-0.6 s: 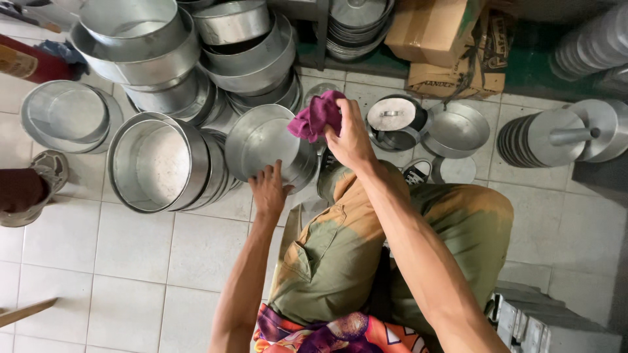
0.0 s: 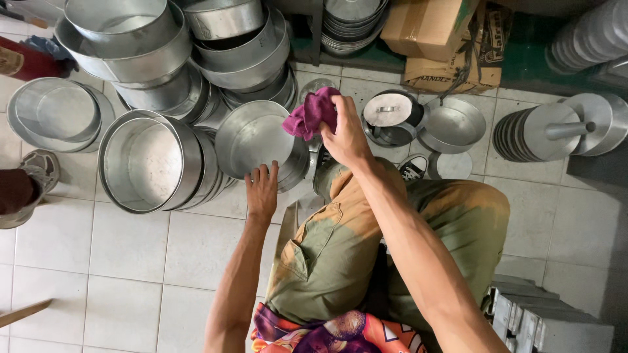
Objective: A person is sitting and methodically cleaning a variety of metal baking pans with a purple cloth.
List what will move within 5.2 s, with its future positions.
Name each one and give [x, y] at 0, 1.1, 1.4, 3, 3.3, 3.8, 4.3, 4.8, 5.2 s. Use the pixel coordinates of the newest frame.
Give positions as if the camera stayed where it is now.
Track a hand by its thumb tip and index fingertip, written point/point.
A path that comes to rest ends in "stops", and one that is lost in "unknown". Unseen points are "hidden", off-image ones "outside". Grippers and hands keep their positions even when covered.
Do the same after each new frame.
purple cloth: [311, 114] [527, 97] [571, 112] [503, 44] [470, 31] [498, 48] [455, 37] [466, 35] [473, 47]
small round metal baking pan: [451, 124] [451, 124] [451, 124] [441, 72] [433, 59] [436, 83] [420, 35] [464, 109] [437, 88]
left hand: [271, 185]/[275, 165] [421, 153]/[419, 143] [435, 167]/[436, 161] [423, 44]/[432, 76] [411, 45]/[420, 83] [415, 49]/[424, 78] [390, 5]/[396, 30] [439, 54]/[440, 81] [452, 49]/[433, 83]
right hand: [322, 130]/[328, 109] [525, 103]/[550, 107] [565, 124]/[580, 136] [474, 62]/[497, 41] [480, 28]/outside [491, 59]/[504, 45] [451, 63]/[452, 34] [450, 64]/[444, 44] [488, 64]/[481, 57]

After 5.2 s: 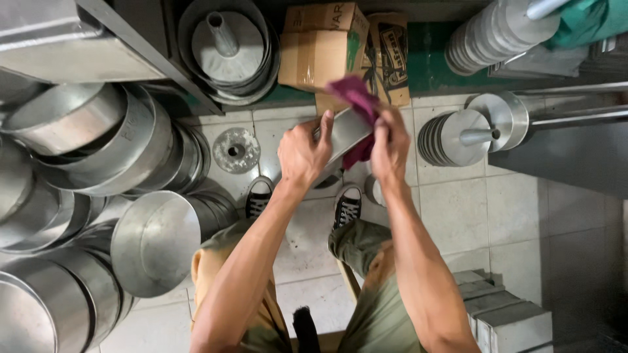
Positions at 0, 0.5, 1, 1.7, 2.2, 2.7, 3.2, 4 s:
purple cloth: [359, 110] [350, 102] [340, 107] [335, 101] [387, 143] [360, 106] [351, 112] [345, 116]
small round metal baking pan: [343, 135] [331, 133] [331, 108] [291, 135] [340, 133] [341, 131] [328, 137] [324, 133]
left hand: [334, 122]/[328, 154] [308, 109]/[320, 145] [300, 104]/[321, 114] [330, 120]/[326, 138] [311, 112]/[293, 146] [330, 109]/[317, 136] [302, 111]/[300, 140] [297, 107]/[290, 139]
right hand: [377, 128]/[370, 117] [365, 122]/[356, 111] [318, 154]/[313, 136] [325, 142]/[326, 113] [391, 116]/[377, 119] [375, 113]/[369, 116] [368, 116]/[359, 116] [360, 116]/[351, 116]

